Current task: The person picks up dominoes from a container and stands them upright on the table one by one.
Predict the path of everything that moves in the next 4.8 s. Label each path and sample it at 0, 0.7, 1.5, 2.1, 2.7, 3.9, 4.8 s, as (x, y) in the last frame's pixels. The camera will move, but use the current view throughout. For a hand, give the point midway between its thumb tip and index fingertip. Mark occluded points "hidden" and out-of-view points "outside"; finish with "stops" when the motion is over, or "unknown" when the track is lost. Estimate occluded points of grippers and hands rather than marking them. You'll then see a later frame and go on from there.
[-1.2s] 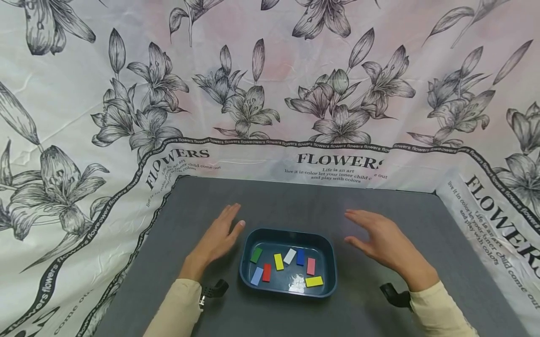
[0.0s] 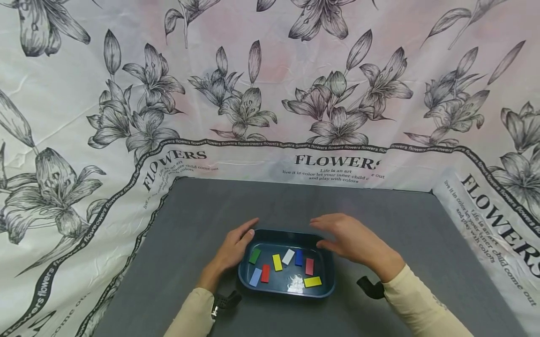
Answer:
right hand: (319, 236) (303, 247) (295, 253) (291, 255) (291, 259) (291, 259) (287, 257)

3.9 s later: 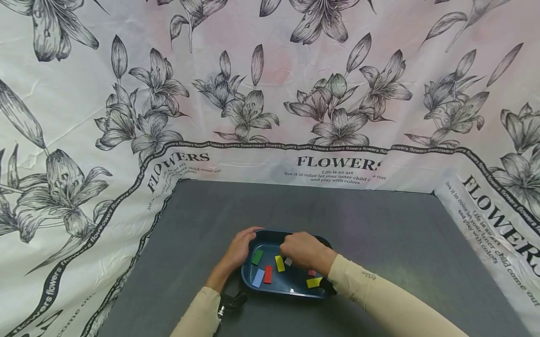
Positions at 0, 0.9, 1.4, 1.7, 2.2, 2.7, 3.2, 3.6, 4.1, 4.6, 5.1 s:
white domino: (289, 261) hidden hidden (286, 259) (287, 249) (292, 239) (301, 231) (309, 226) (320, 223) (329, 221) (334, 222)
right hand: (293, 260) (289, 257) (288, 257) (288, 258) (290, 251) (294, 242) (302, 234) (309, 230) (320, 226) (330, 224) (336, 224)

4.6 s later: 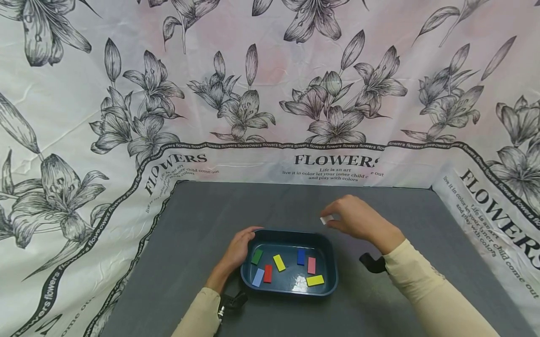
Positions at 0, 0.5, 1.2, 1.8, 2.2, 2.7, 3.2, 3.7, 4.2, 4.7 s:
white domino: (327, 219) (332, 220) (337, 223) (341, 228) (342, 229) (345, 230) (349, 232) (348, 234) (347, 236) (345, 239)
right hand: (328, 222) (334, 222) (340, 224) (343, 229) (343, 231) (347, 231) (352, 233) (351, 234) (350, 236) (347, 239)

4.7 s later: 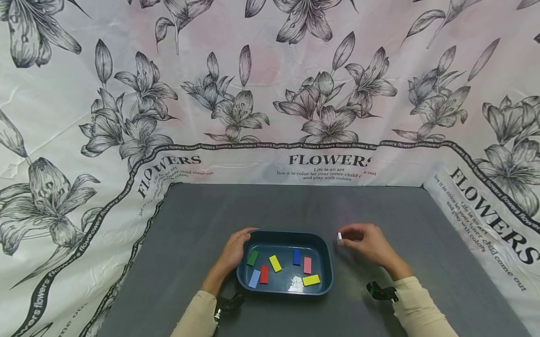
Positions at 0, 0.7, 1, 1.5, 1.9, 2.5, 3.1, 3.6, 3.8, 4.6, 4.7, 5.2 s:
right hand: (342, 238) (337, 240) (337, 241) (337, 242) (338, 241) (338, 241) (340, 241) (343, 237) (345, 235) (348, 226) stops

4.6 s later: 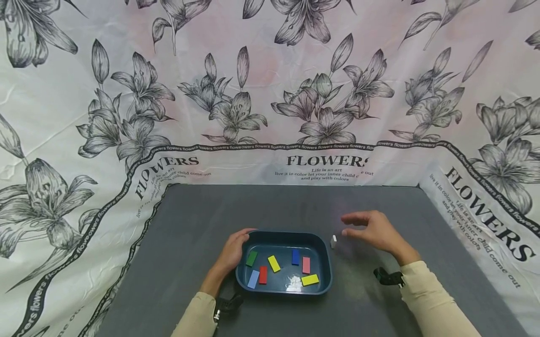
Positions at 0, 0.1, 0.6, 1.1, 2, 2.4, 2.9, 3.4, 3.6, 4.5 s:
right hand: (346, 226) (346, 225) (345, 222) (343, 219) (334, 218) (327, 219) (320, 219) (313, 222) (309, 226) (301, 238)

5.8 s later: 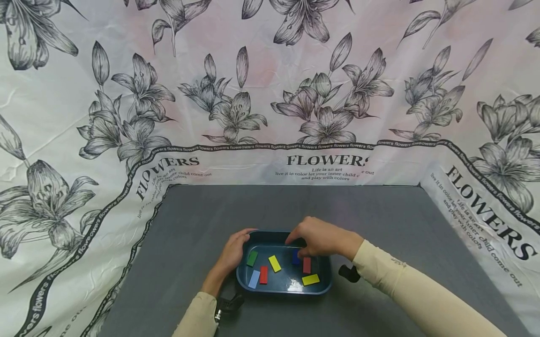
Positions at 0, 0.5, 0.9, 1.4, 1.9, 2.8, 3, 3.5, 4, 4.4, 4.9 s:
right hand: (296, 249) (296, 252) (296, 257) stops

